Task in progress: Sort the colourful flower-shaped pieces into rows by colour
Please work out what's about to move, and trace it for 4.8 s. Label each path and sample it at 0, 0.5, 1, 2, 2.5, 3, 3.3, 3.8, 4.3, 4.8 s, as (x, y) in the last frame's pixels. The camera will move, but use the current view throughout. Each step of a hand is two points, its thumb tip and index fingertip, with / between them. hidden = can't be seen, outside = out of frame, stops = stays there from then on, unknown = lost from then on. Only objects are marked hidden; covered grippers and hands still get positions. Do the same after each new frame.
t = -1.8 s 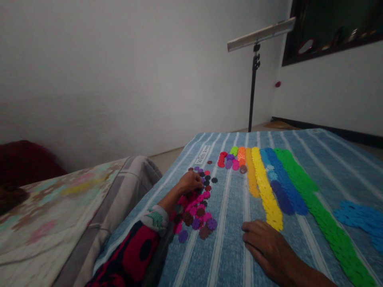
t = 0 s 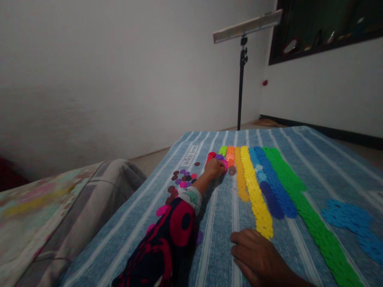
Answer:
left hand: (224, 170)/(224, 172) (200, 170)/(203, 170) (174, 189)/(176, 189) (181, 189)/(183, 186) (186, 183)/(183, 183) unknown

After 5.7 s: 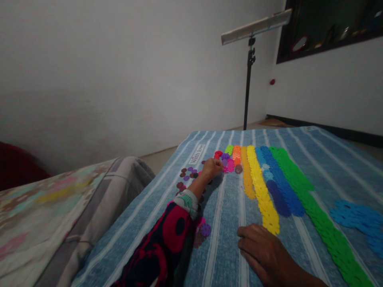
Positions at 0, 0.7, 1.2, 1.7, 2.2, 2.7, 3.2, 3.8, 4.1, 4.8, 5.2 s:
pink flower piece: hidden hidden hidden hidden hidden (172, 205) (206, 173) (227, 167) (229, 170) stops
left hand: (221, 170)/(221, 170) (211, 171)/(214, 169) (175, 192)/(176, 194) (173, 207)/(173, 205) (175, 211)/(172, 208) (174, 213)/(169, 209) (207, 176)/(205, 176) (223, 168)/(224, 169) (222, 167)/(225, 167) (176, 193)/(177, 194) (176, 194)/(179, 193)

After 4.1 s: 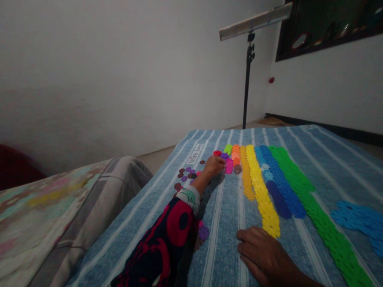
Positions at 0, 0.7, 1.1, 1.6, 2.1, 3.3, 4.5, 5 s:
left hand: (221, 167)/(224, 167) (173, 194)/(174, 196) (174, 195)/(177, 194) (187, 186)/(189, 182) (192, 177)/(196, 174) (184, 182)/(188, 180) (192, 187)/(194, 185) (191, 180)/(192, 182)

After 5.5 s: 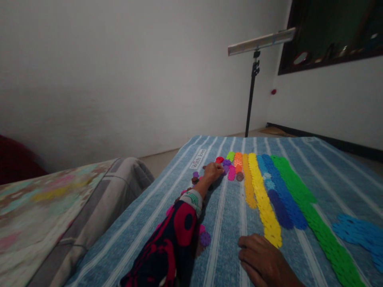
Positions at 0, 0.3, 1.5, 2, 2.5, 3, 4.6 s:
purple flower piece: (216, 174) (226, 169) (224, 172) (224, 172) hidden hidden hidden
purple flower piece: (196, 175) (196, 175) (196, 174) (215, 172) (224, 171) (224, 173) hidden
purple flower piece: hidden hidden hidden hidden hidden (197, 181) (223, 172)

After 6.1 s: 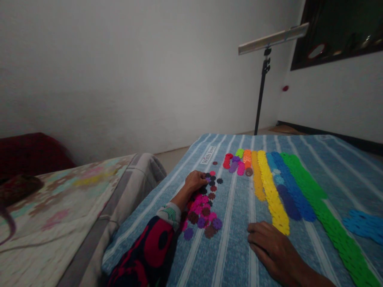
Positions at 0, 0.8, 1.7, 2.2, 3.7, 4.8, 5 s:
purple flower piece: (206, 179) (229, 169) stops
purple flower piece: (217, 224) (217, 224) (217, 224) (217, 224) (217, 224) (225, 200) (231, 181)
left hand: (206, 182)/(205, 184) (227, 170)/(226, 172) (195, 177)/(196, 178) (190, 178)/(191, 179) (196, 183)/(199, 184) stops
right hand: (254, 241)/(248, 246) (254, 239)/(249, 245) (252, 238)/(249, 245) (252, 237)/(248, 243) (248, 233)/(249, 241) (228, 201)/(227, 205) (233, 182)/(232, 185)

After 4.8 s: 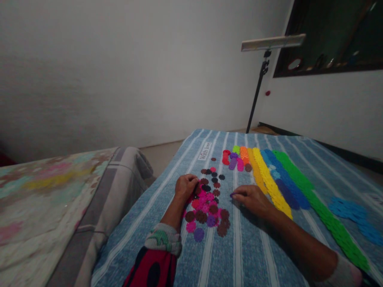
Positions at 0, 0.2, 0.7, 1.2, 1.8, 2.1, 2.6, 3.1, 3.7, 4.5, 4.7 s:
purple flower piece: (233, 195) (234, 177) (231, 167) (232, 168) (232, 168) (232, 168) (232, 168) hidden hidden hidden hidden
purple flower piece: (211, 221) (211, 221) (211, 221) (211, 221) (211, 221) (211, 222) (232, 177) (232, 168) (231, 169) (231, 169) hidden
purple flower piece: (199, 234) (199, 234) (199, 234) (199, 234) (199, 234) (199, 234) (199, 234) (199, 234) (199, 234) (215, 198) (233, 171)
right hand: (234, 196)/(232, 201) (235, 177)/(234, 180) (233, 168)/(230, 168) (232, 175)/(230, 175) (207, 232)/(207, 222) (210, 227)/(208, 223) (232, 174)/(230, 178) (233, 166)/(232, 170) (206, 210)/(206, 212) (217, 192)/(216, 198) (234, 167)/(233, 171)

